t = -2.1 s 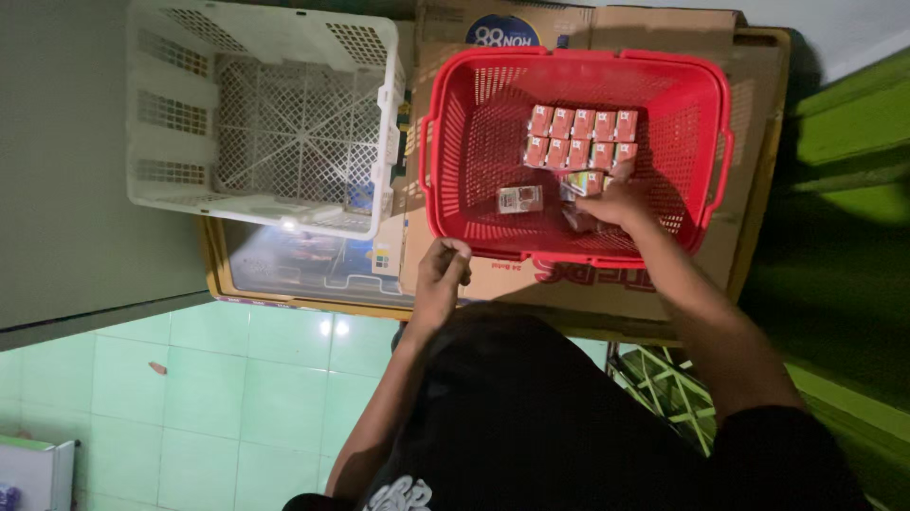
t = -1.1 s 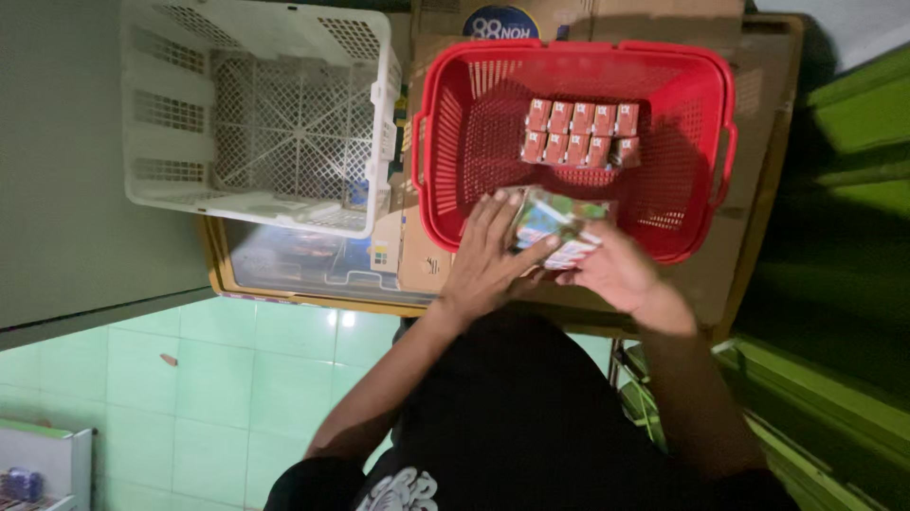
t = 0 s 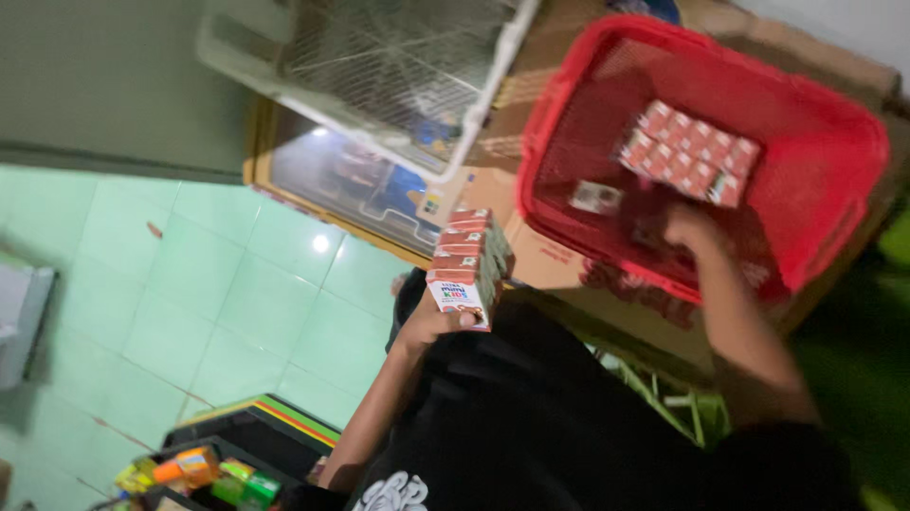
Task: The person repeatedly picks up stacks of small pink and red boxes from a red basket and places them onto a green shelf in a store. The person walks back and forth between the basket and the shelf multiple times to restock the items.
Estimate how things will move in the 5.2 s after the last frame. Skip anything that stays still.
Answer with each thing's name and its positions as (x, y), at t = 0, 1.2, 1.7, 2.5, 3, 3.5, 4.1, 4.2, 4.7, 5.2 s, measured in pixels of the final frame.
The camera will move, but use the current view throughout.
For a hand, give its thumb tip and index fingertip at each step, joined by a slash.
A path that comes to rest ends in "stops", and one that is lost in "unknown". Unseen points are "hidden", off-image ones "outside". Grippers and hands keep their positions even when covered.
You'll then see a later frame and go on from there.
stack of red and white milk cartons: (468, 270) (108, 472) outside outside outside outside outside outside outside outside
pair of red and white milk cartons: (653, 231) (114, 445) outside outside outside outside outside outside outside outside
left hand: (469, 321)/(476, 268) (136, 483)/(81, 461) outside outside outside outside outside outside outside outside
right hand: (641, 226)/(648, 231) (106, 459)/(121, 416) outside outside outside outside outside outside outside outside

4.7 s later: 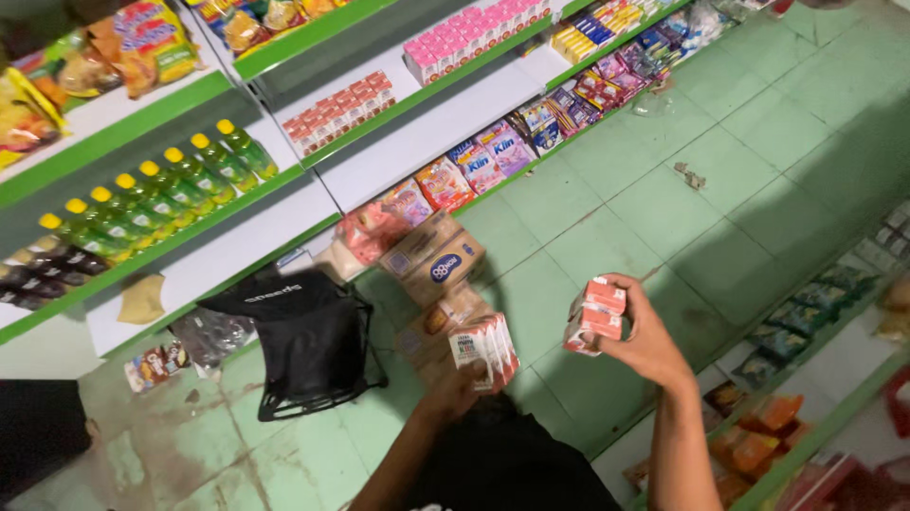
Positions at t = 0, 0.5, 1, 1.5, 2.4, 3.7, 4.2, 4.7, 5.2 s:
stack of red and white milk cartons: (483, 353) (545, 208) (530, 102) (499, 75) (418, 95) (432, 80) (422, 76) (426, 79) (431, 100)
pair of red and white milk cartons: (596, 317) (629, 205) (590, 94) (488, 44) (393, 73) (393, 57) stops
single red and white milk carton: hidden hidden hidden hidden hidden (436, 54) (419, 36) (418, 32) (399, 42)
left hand: (481, 360)/(497, 351) (538, 211)/(554, 208) (530, 101)/(541, 102) (505, 67)/(492, 76) (427, 85)/(416, 98) (432, 73)/(431, 75) (422, 71)/(416, 70) (428, 70)/(416, 76) (433, 91)/(426, 95)
right hand: (591, 342)/(604, 284) (634, 213)/(631, 175) (599, 93)/(587, 71) (501, 42)/(478, 21) (401, 77)/(378, 55) (436, 48)/(433, 48) (413, 16)/(412, 23) (419, 16)/(413, 27) (390, 33)/(382, 30)

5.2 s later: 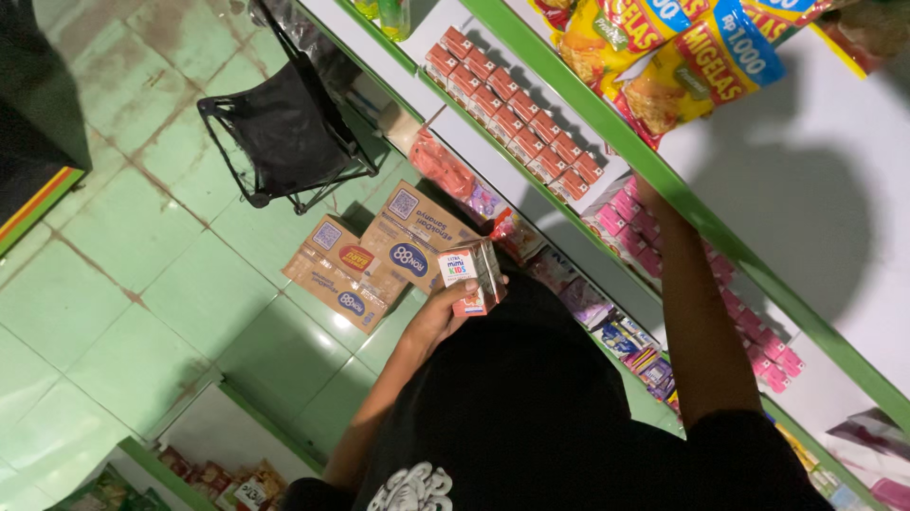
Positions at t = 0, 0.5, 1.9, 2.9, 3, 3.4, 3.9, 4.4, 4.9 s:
stack of red and white milk cartons: (471, 277) (470, 281) (490, 257) (465, 267) (471, 262) (520, 222) (568, 98) (549, 124) (555, 124)
single red and white milk carton: (603, 181) (594, 150) hidden hidden hidden hidden hidden hidden hidden
single red and white milk carton: hidden hidden (583, 153) (576, 135) (576, 133) (576, 136) hidden hidden hidden
left hand: (473, 284)/(489, 261) (473, 286)/(481, 255) (503, 264)/(504, 231) (479, 270)/(475, 242) (486, 265)/(482, 240) (528, 246)/(502, 194) (473, 259)/(455, 235) (430, 288)/(417, 272) (421, 360)/(404, 350)
right hand: (633, 155)/(642, 137) (573, 175)/(594, 141) (613, 159)/(614, 147) (550, 153)/(587, 103) (556, 146)/(585, 122) (520, 232)/(513, 201) (582, 94)/(596, 67) (547, 114)/(558, 98) (529, 149)/(558, 120)

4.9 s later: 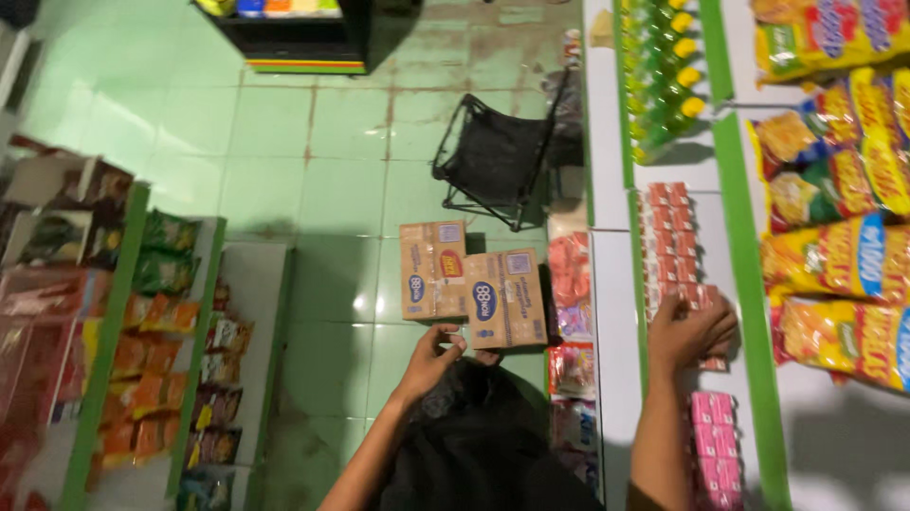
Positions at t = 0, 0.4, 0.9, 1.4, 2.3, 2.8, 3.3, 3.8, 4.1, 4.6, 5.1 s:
left hand: (462, 346)/(455, 330) (404, 335)/(402, 319) (226, 291)/(228, 280) (199, 218)/(209, 216) (159, 2)/(174, 16) outside outside outside outside outside outside
right hand: (674, 291)/(713, 293) (479, 299)/(498, 278) (278, 308)/(286, 281) (250, 254)/(263, 233) outside outside outside outside outside outside outside

